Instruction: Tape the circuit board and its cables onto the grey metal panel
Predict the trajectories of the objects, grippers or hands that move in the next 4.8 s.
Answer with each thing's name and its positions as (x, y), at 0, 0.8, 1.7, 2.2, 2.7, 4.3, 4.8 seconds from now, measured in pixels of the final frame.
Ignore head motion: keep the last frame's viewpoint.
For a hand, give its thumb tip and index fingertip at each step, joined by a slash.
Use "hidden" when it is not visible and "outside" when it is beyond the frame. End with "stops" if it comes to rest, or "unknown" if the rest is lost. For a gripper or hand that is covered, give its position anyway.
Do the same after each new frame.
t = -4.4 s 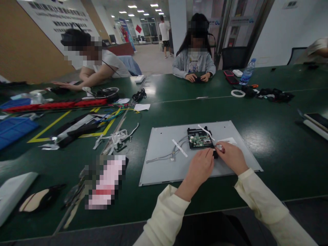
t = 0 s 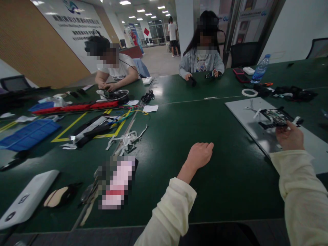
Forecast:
circuit board on black bracket with cables: (273, 118) (232, 126) (202, 149) (200, 149) (203, 148) stops
white tape strip: (256, 115) (256, 115) (256, 115) (256, 115) (256, 115) hidden (208, 127)
white tape strip: (273, 138) (273, 138) (273, 138) (270, 135) (229, 121) (192, 152) (193, 152)
left hand: (212, 149)/(212, 149) (204, 141)/(206, 134) (189, 137)/(190, 136) (188, 138)/(187, 138) (199, 140)/(198, 137) (200, 144)/(198, 138) (200, 144)/(199, 139)
right hand: (287, 119)/(283, 125) (243, 126)/(243, 124) (243, 126)/(240, 124) (271, 133)/(275, 138) (237, 127)/(234, 128) unknown

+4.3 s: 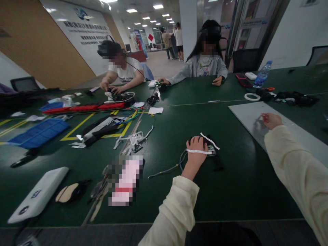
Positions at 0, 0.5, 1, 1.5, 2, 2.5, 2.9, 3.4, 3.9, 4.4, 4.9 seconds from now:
grey metal panel: (277, 133) (277, 133) (277, 133) (277, 133) (277, 133) (277, 133) (277, 133) (280, 135) (278, 135) (251, 147) (240, 154)
circuit board on black bracket with cables: (208, 148) (210, 149) (209, 148) (210, 147) (210, 145) (210, 147) (210, 148) (207, 148) (206, 146) (206, 142) (208, 140)
white tape strip: hidden (214, 128) (196, 155) (198, 158) (200, 159) (200, 157) (199, 158) (190, 157) (188, 156) (186, 158) (184, 156)
left hand: (205, 144)/(204, 139) (206, 144)/(205, 140) (205, 143)/(205, 139) (205, 143)/(205, 139) (205, 144)/(204, 139) (206, 144)/(205, 139) (208, 143)/(205, 135) (211, 158)/(204, 138) (211, 156)/(205, 134) (213, 154)/(207, 130) (216, 153)/(210, 126)

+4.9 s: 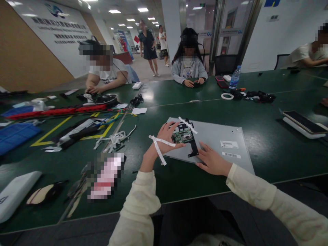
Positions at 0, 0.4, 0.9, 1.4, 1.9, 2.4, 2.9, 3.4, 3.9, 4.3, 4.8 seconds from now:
grey metal panel: (208, 145) (196, 150) (195, 149) (189, 150) stops
circuit board on black bracket with cables: (183, 136) (189, 142) (194, 145) (193, 142) (190, 145) (190, 145) (190, 145) (190, 145) (190, 150) (193, 147) (189, 143)
white tape strip: (159, 151) (168, 155) (175, 154) (176, 151) (147, 181) (144, 199) (146, 208) (145, 213) (140, 217) (140, 216) (142, 202)
white tape strip: (163, 141) (173, 146) (179, 147) (180, 144) (149, 169) (142, 187) (142, 197) (140, 201) (137, 204) (138, 203) (141, 189)
left hand: (185, 145)/(180, 123) (190, 152)/(185, 131) (195, 154)/(191, 134) (195, 151)/(190, 131) (164, 160)/(160, 148) (154, 171)/(153, 163) (151, 180)/(153, 172) (150, 179)/(149, 171) (150, 179)/(145, 168) (152, 178)/(150, 167) (154, 171)/(151, 159)
right hand: (198, 165)/(192, 152) (203, 180)/(197, 176) (220, 143)/(219, 136) (218, 140)/(216, 132) (219, 139)/(217, 133) (219, 143)/(218, 134) (218, 146)/(218, 136) (213, 148)/(212, 135) (194, 158)/(189, 135) (198, 155)/(193, 132) (194, 150)/(191, 129)

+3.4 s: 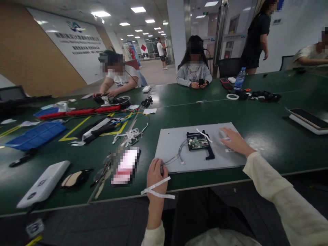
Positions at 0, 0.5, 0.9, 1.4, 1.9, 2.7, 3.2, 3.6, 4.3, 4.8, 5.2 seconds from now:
circuit board on black bracket with cables: (198, 143) (198, 144) (201, 142) (197, 138) (197, 137) (200, 134) stops
white tape strip: (160, 195) (158, 196) (158, 195) (158, 185) (165, 164) (192, 142) stops
white tape strip: (156, 184) (154, 186) (155, 185) (156, 174) (166, 152) (193, 135) (194, 136) (194, 136) (194, 137) (194, 137) (193, 134)
left hand: (164, 167)/(163, 160) (164, 166)/(159, 156) (166, 165)/(164, 156) (167, 160)/(164, 150) (182, 141)/(179, 130) (200, 130)/(202, 126) (199, 130)/(200, 125) (200, 130)/(201, 126) (201, 131)/(202, 128) (201, 131)/(203, 128) (201, 133)/(202, 128)
right hand: (220, 141)/(219, 130) (203, 150)/(198, 129) (206, 147)/(202, 127) (203, 143)/(199, 124) (202, 142)/(200, 123) (207, 129)/(205, 119) (207, 133)/(204, 123) (211, 131)/(202, 127) (210, 132)/(202, 128) (206, 130)/(204, 129) (201, 135)/(198, 132)

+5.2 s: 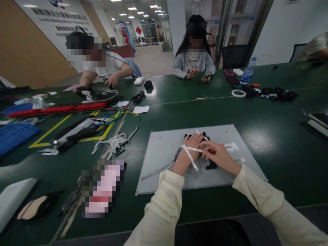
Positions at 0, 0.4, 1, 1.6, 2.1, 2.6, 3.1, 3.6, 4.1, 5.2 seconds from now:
white tape strip: (191, 158) (188, 157) (201, 183) (200, 180) (197, 180) (189, 196) (188, 152) (173, 153) (175, 149) (178, 148)
white tape strip: (194, 149) (208, 149) (217, 157) (215, 159) (214, 162) stops
left hand: (203, 145)/(204, 138) (199, 139)/(202, 134) (210, 159)/(210, 158) (205, 160)/(207, 156) (206, 158)/(206, 159) (205, 158)/(205, 159) (182, 171)/(179, 158) (172, 166)/(176, 157) (173, 163)/(177, 153) (176, 152)/(181, 141)
right hand: (204, 152)/(200, 147) (219, 146)/(216, 143) (217, 153)/(214, 148) (222, 153)/(220, 143) (214, 189)/(198, 182) (205, 195)/(197, 195) (197, 154)/(192, 153) (180, 159)/(176, 157) (181, 160)/(178, 158) (180, 163)/(176, 160)

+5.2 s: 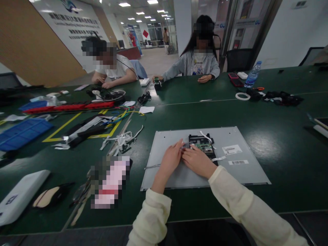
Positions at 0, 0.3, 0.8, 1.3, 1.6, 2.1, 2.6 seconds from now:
grey metal panel: (200, 156) (200, 156) (200, 156) (200, 156) (200, 156) (203, 154) (229, 142)
left hand: (180, 150)/(185, 141) (179, 153)/(185, 142) (182, 151)/(184, 141) (184, 152)/(186, 142) (183, 150)/(182, 139) (170, 148)/(166, 139) (175, 150)/(174, 141)
right hand: (183, 161)/(180, 158) (173, 185)/(179, 159) (174, 190)/(181, 163) (179, 195)/(182, 170) (183, 193)/(182, 172) (188, 187)/(185, 169) (203, 152)/(205, 140)

